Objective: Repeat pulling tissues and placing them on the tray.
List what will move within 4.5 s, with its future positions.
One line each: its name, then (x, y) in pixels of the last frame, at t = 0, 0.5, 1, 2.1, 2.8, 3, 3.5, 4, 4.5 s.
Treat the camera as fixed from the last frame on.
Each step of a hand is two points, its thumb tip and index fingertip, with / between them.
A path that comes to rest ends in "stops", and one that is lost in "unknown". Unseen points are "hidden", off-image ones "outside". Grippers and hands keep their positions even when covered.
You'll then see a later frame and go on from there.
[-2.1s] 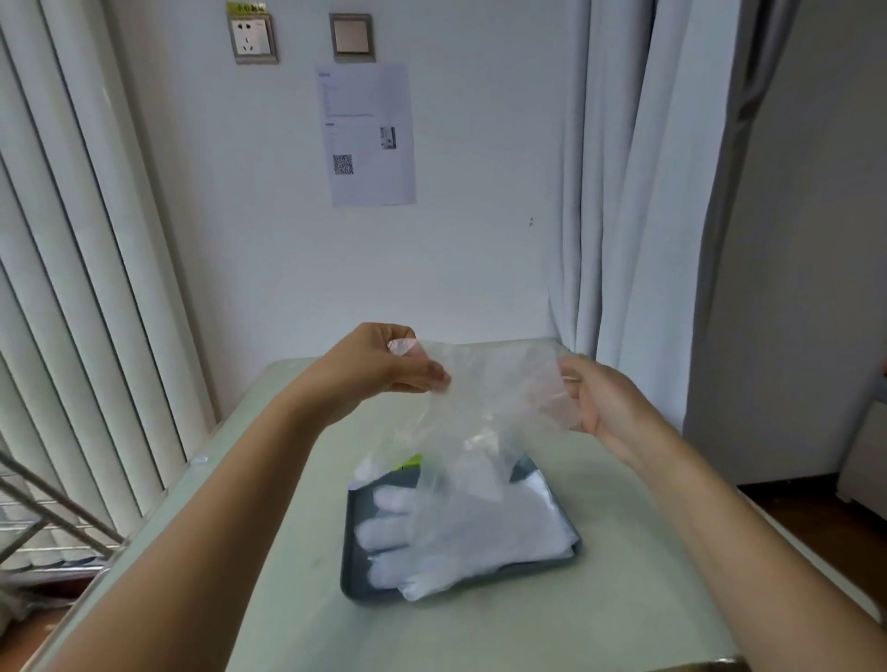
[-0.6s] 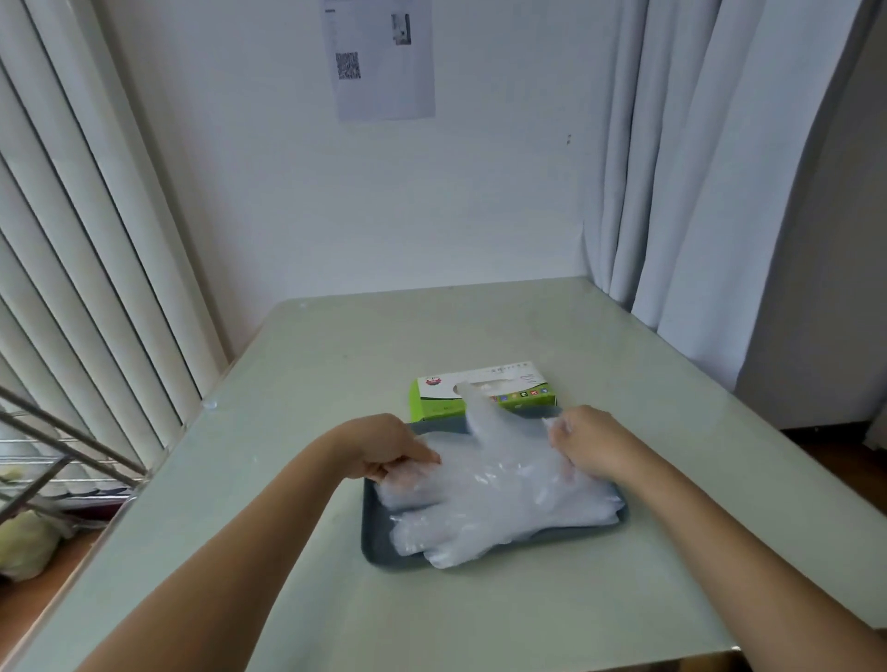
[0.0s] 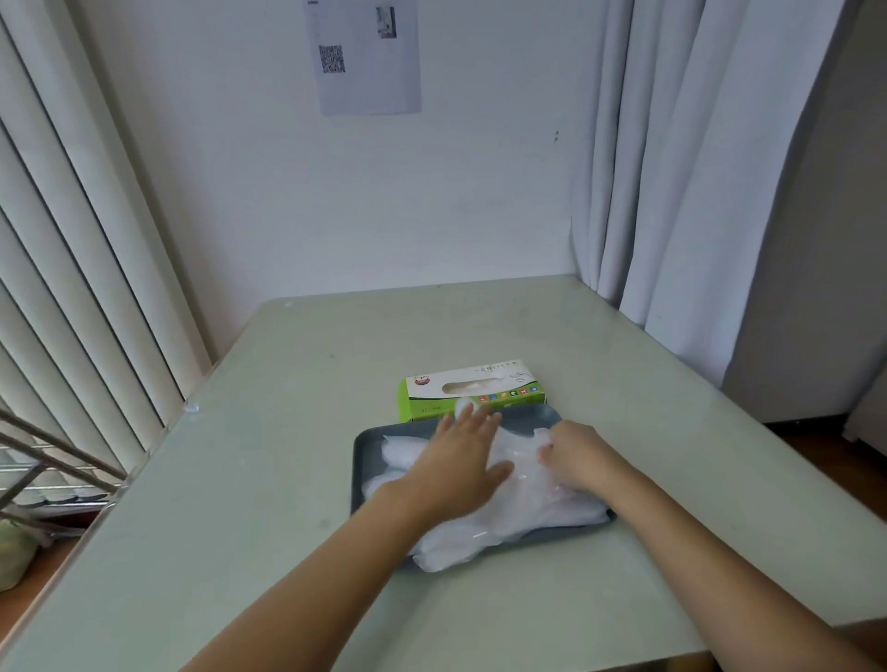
clear plastic glove: (510, 492) (515, 475) (483, 482) (492, 491) stops
clear plastic glove: hidden hidden hidden hidden (455, 384) (459, 374) (489, 326) (515, 355) (482, 438)
left hand: (506, 454)/(493, 404) (520, 488)/(497, 437) (493, 512)/(462, 444) (456, 400)/(435, 368) (454, 403)/(432, 364) (454, 401)/(433, 365) (453, 378)/(438, 352) (493, 306)/(499, 313) (508, 357)/(506, 366)
right hand: (551, 441)/(549, 452) (534, 404)/(537, 377) (490, 490)/(509, 433) (462, 385)/(453, 392) (457, 371)/(457, 378) (461, 353)/(459, 354) (511, 287)/(503, 289) (523, 326)/(509, 337) (526, 285)/(516, 295)

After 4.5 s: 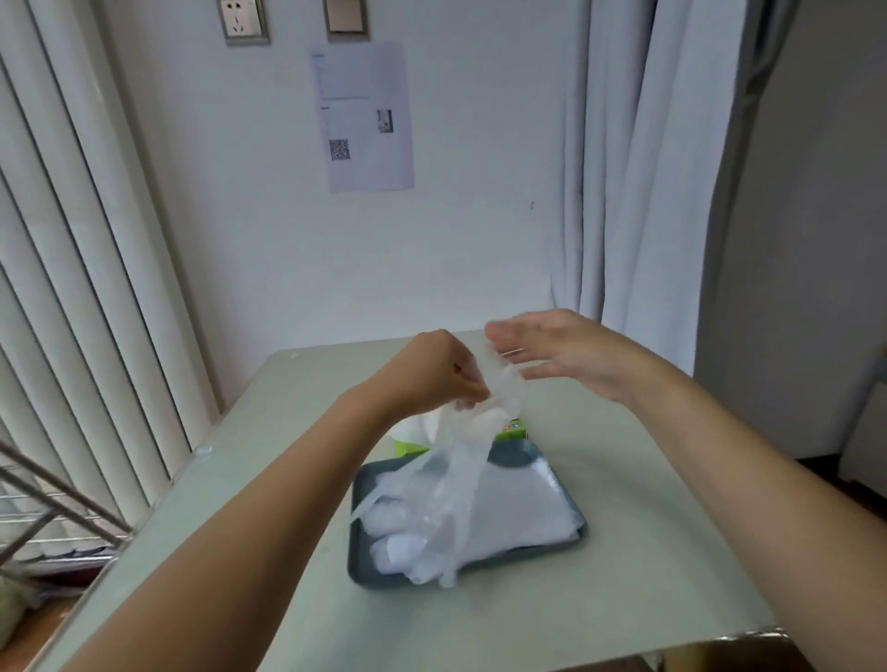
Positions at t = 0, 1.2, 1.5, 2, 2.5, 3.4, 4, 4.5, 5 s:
clear plastic glove: (457, 457) (477, 510) (499, 509) (462, 492) (458, 515) (474, 521) stops
clear plastic glove: hidden hidden hidden hidden hidden hidden hidden (447, 428) (462, 415)
left hand: (479, 392)/(478, 399) (434, 453)/(431, 430) (500, 513)/(490, 466) (504, 520)/(493, 471) (423, 554)/(411, 474) (412, 428)/(405, 411) (431, 442)/(423, 410) stops
right hand: (486, 333)/(483, 341) (546, 468)/(545, 488) (543, 467)/(549, 471) (485, 478)/(472, 469) (487, 539)/(493, 469) (462, 436)/(469, 432) (439, 428)/(440, 435) (450, 422)/(447, 422) (469, 389)/(465, 389)

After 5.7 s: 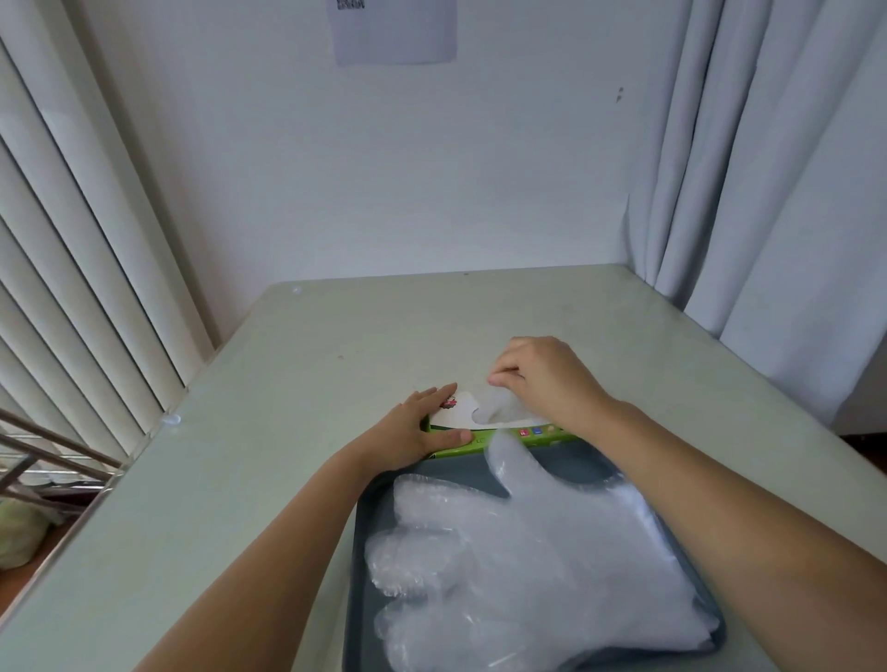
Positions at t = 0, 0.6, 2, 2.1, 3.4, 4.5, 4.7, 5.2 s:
clear plastic glove: (499, 402) (508, 389) (532, 372) (534, 370) (620, 399) (520, 549) (564, 560) (573, 549)
left hand: (470, 435)/(455, 385) (505, 386)/(488, 345) (427, 375)/(420, 340) (474, 375)/(480, 347) (605, 415)/(612, 436) (444, 479)/(449, 440) (566, 545)/(568, 479) (577, 587)/(567, 507)
right hand: (491, 372)/(492, 381) (511, 360)/(513, 353) (566, 339)/(573, 350) (547, 345)/(558, 354) (708, 282)/(696, 267) (630, 549)/(622, 566) (633, 543)/(628, 555) (636, 508)/(652, 539)

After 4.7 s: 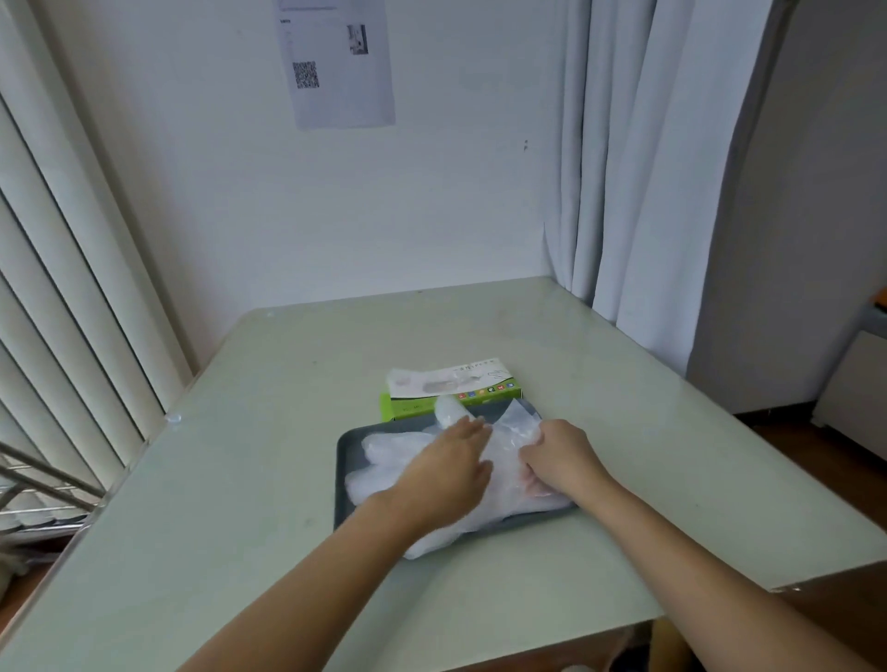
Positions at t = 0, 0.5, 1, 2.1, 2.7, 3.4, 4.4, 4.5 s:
clear plastic glove: (492, 478) (498, 469) (458, 466) (467, 490) stops
clear plastic glove: (423, 381) (423, 381) (423, 381) (436, 374) (442, 337) (490, 335) (450, 374) (440, 383)
left hand: (484, 452)/(487, 414) (498, 487)/(492, 440) (497, 493)/(486, 440) (404, 394)/(397, 382) (429, 400)/(402, 363) (466, 317)/(475, 324) (411, 305)/(414, 319) (420, 306)/(419, 321)
right hand: (535, 455)/(530, 460) (536, 431)/(544, 446) (492, 445)/(462, 417) (466, 380)/(460, 357) (454, 322)/(456, 326) (496, 315)/(480, 320) (497, 353)/(498, 356) (488, 370)/(492, 363)

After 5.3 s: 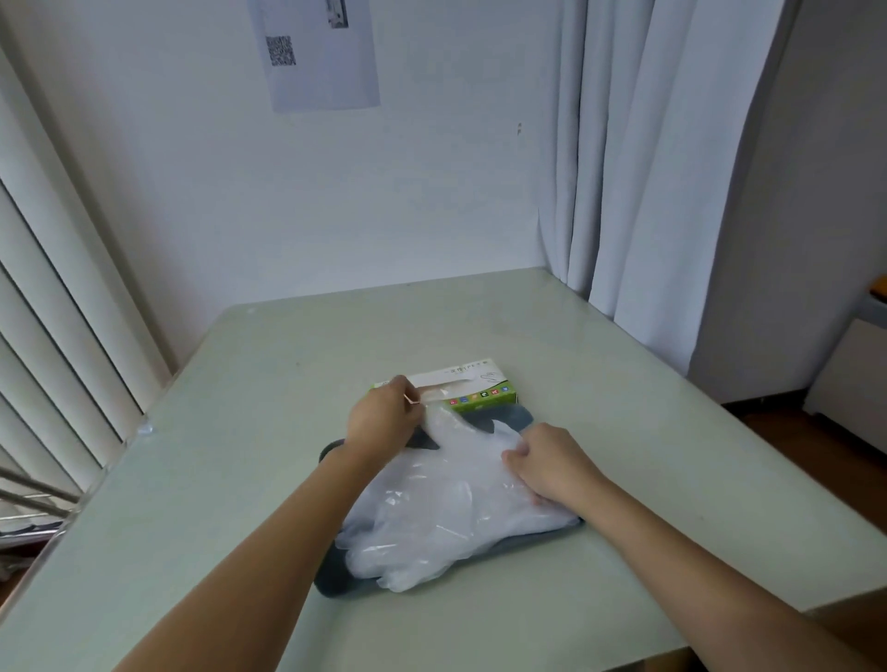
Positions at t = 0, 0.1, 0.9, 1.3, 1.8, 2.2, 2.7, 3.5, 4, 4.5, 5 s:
left hand: (416, 406)/(414, 403) (412, 396)/(410, 386) (449, 468)/(462, 469) (430, 485)/(454, 474) (428, 489)/(432, 511) (450, 537)/(466, 474) (410, 590)/(445, 494) (383, 416)/(383, 411) (416, 409)/(400, 376) stops
right hand: (516, 453)/(528, 470) (519, 452)/(530, 468) (521, 451)/(531, 463) (446, 502)/(466, 491) (465, 468)/(441, 487) (489, 523)/(486, 495) (416, 602)/(420, 611) (469, 437)/(464, 398) (428, 394)/(412, 394) (424, 394)/(423, 397) (442, 376)/(435, 381)

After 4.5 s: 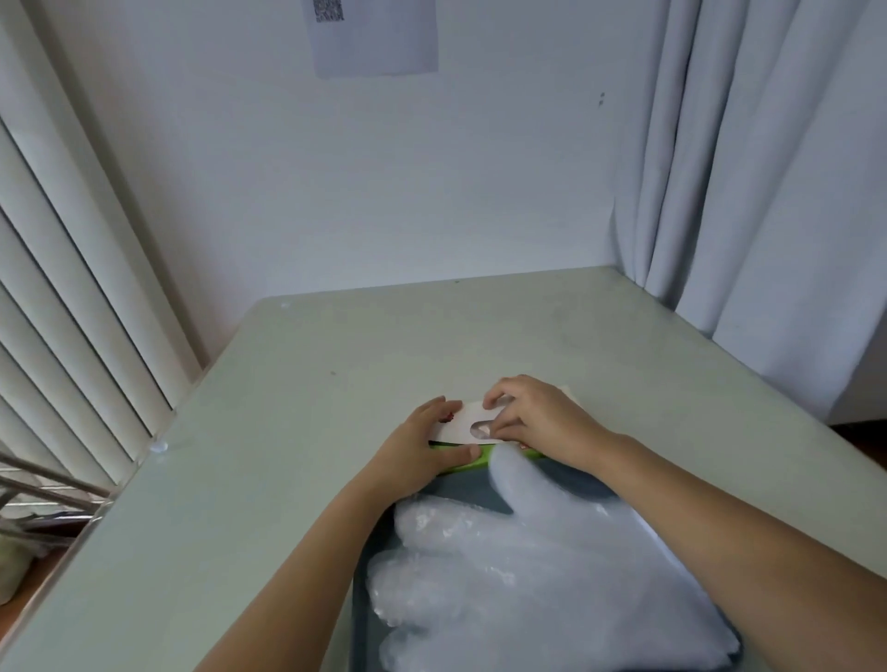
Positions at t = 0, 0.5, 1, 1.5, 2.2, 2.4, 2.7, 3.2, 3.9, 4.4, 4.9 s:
clear plastic glove: hidden (505, 421) (511, 411) (619, 304) (660, 413) (665, 466) (522, 599) (522, 579) (528, 572) (535, 567) (535, 555)
left hand: (478, 448)/(460, 401) (478, 450)/(461, 402) (479, 452)/(466, 407) (477, 444)/(468, 405) (612, 374)/(610, 411) (598, 423)/(601, 463) (507, 484)/(507, 535) (499, 462)/(473, 502) (480, 447)/(480, 436) (591, 591)/(577, 517) (574, 605)/(544, 517)
right hand: (487, 427)/(485, 430) (510, 405)/(501, 411) (505, 386)/(505, 390) (660, 236)/(649, 237) (655, 351)/(601, 348) (832, 355)/(687, 373) (713, 476)/(630, 476) (619, 493)/(634, 536) (645, 537)/(649, 533) (653, 520)/(660, 474) (565, 537)/(570, 480)

